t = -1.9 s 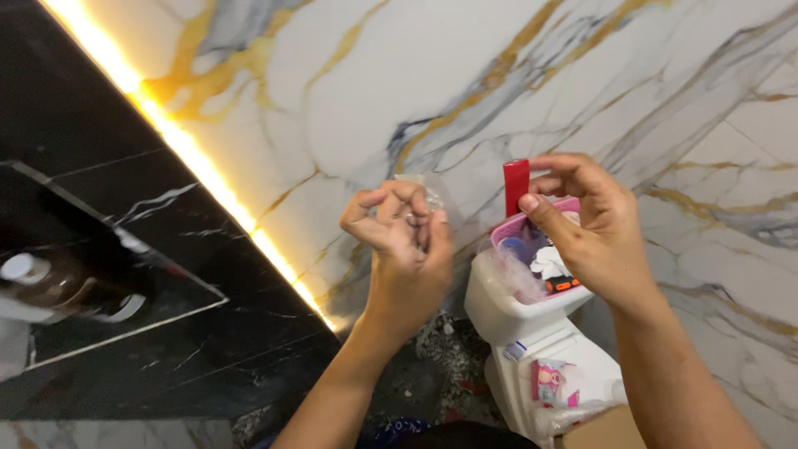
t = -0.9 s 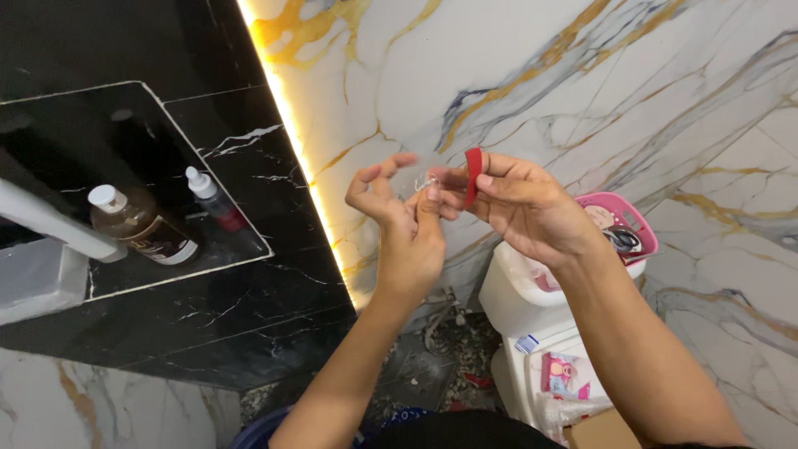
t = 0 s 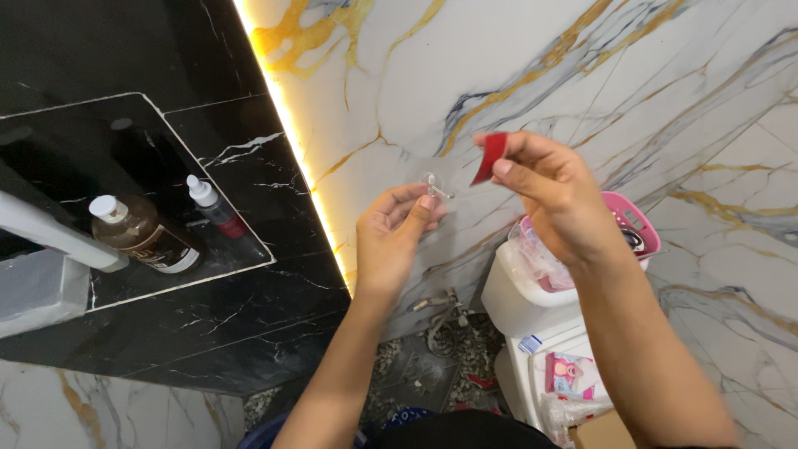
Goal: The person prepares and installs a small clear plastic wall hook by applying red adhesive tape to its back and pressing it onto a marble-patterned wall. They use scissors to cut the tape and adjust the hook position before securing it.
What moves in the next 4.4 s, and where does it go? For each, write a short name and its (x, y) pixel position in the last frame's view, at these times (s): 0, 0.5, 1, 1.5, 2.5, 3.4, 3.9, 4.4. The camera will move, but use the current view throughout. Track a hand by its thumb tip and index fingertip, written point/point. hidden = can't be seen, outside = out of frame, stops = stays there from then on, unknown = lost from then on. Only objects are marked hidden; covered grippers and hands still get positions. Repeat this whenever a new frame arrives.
red adhesive tape strip: (491, 157) (446, 190) (441, 185) (440, 183) (434, 189) (453, 135) (466, 124) (420, 92)
clear plastic wall hook: (434, 186) hidden hidden hidden hidden (409, 182) (386, 156) (359, 116)
left hand: (426, 200)/(429, 190) (438, 202)/(443, 177) (437, 213)/(440, 179) (437, 212)/(440, 181) (422, 204)/(427, 180) (389, 182)/(390, 172) (364, 146)/(346, 110) (339, 108)/(318, 119)
right hand: (500, 164)/(490, 150) (458, 198)/(458, 159) (454, 189)/(481, 165) (454, 185)/(483, 163) (450, 196)/(477, 166) (419, 201)/(429, 190) (474, 141)/(496, 104) (425, 95)/(433, 84)

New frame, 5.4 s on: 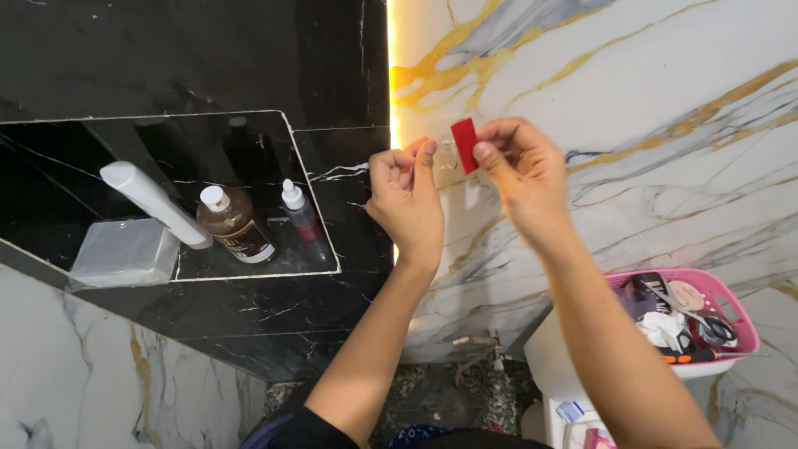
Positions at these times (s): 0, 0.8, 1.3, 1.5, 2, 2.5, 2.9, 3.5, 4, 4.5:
red adhesive tape strip: (465, 145) (456, 135) (459, 133) (459, 133) (451, 133) (447, 133) (448, 119) stops
clear plastic wall hook: (446, 157) (447, 161) (448, 159) (449, 157) (450, 169) (451, 181) (455, 172) hidden hidden hidden
left hand: (428, 146)/(414, 161) (427, 146)/(419, 155) (427, 145)/(419, 159) (428, 144)/(418, 157) (442, 191)/(446, 187) (432, 141)/(435, 137) (430, 130)/(437, 128) (439, 132)/(437, 135) stops
right hand: (476, 142)/(477, 135) (472, 118)/(475, 84) (471, 115)/(479, 75) (471, 115)/(479, 77) (463, 118)/(472, 84) (458, 124)/(462, 83) (469, 112)/(508, 73) (480, 113)/(530, 73) stops

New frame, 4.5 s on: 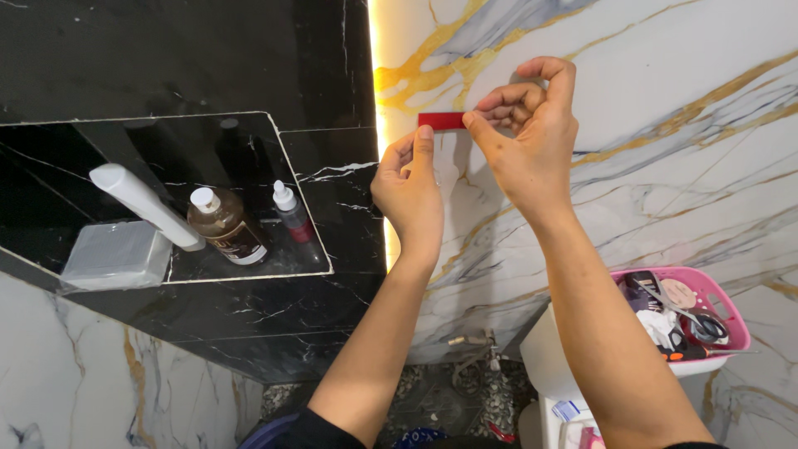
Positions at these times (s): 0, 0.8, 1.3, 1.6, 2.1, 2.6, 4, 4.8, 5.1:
left hand: (426, 130)/(428, 135) (425, 130)/(430, 135) (425, 127)/(430, 132) (424, 125)/(430, 131) (423, 127)/(429, 134) (423, 125)/(425, 139) (427, 119)/(449, 152) (429, 120)/(451, 147) (420, 118)/(443, 146)
right hand: (468, 113)/(520, 72) (470, 112)/(521, 71) (469, 110)/(520, 68) (468, 107)/(518, 67) (468, 110)/(517, 72) (468, 109)/(518, 77) (442, 116)/(521, 65) (450, 111)/(498, 83) (456, 109)/(515, 85)

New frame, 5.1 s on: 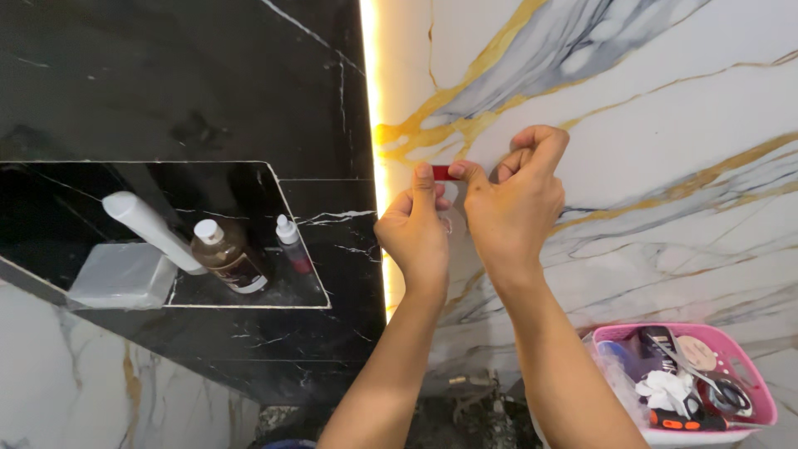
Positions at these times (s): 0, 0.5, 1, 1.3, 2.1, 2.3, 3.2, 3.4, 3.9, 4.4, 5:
clear plastic wall hook: (446, 222) (452, 229) (458, 237) (456, 214) (452, 186) (455, 189) (458, 209) (466, 232) (451, 197) (448, 186) (447, 185)
left hand: (423, 165)/(446, 192) (416, 188)/(435, 195) (434, 224)/(440, 220) (436, 216)/(423, 200) (431, 202)/(426, 174) (435, 206)/(427, 176) (435, 207)/(436, 194) (459, 219)/(465, 193) (436, 200)/(437, 201) (433, 188)/(437, 187) (429, 187)/(433, 190)
right hand: (460, 158)/(520, 141) (462, 215)/(476, 202) (475, 230)/(474, 226) (481, 205)/(482, 202) (471, 188)/(471, 192) (474, 192)/(478, 188) (475, 205)/(489, 181) (471, 223)/(474, 217) (472, 192)/(465, 199) (456, 167)/(499, 176) (456, 163)/(501, 182)

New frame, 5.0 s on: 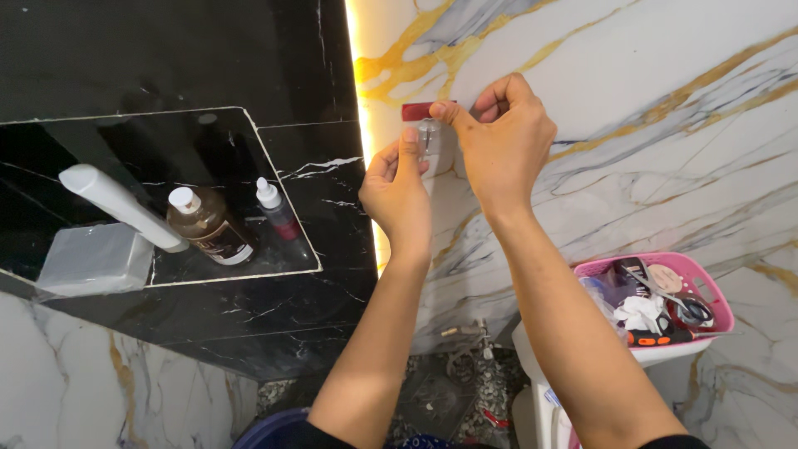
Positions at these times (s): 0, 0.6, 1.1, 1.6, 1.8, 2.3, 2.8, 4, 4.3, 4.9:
left hand: (409, 134)/(413, 139) (405, 142)/(412, 145) (406, 142)/(424, 146) (409, 153)/(424, 152) stops

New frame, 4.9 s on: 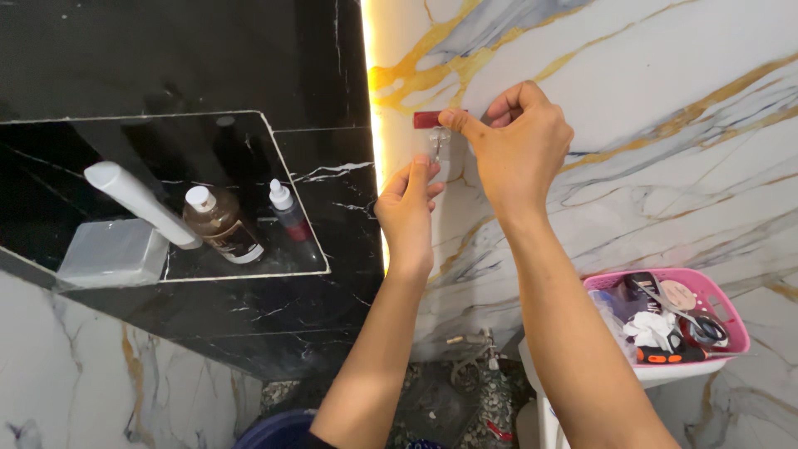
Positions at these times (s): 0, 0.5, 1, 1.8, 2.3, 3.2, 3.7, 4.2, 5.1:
clear plastic wall hook: (439, 138) (442, 154) (442, 152) (445, 143) (441, 140) (413, 144) (390, 138) (396, 170) (455, 299)
black-handled scissors: (687, 318) (687, 318) (687, 318) (687, 318) (687, 318) (687, 318) (687, 318) (676, 317) (703, 307)
left hand: (420, 159)/(433, 161) (424, 175)/(436, 177) (427, 173)/(438, 173) (427, 168)/(437, 165) (424, 160)/(433, 159) (387, 148)/(396, 157) (371, 150)/(377, 167) (382, 178)/(384, 191) (442, 287)/(448, 281)
right hand: (443, 110)/(494, 122) (446, 134)/(493, 131) (449, 128)/(495, 130) (449, 113)/(502, 130) (446, 117)/(498, 127) (418, 119)/(467, 123) (534, 224)/(552, 214) (676, 341)/(683, 307) (690, 316)/(704, 317)

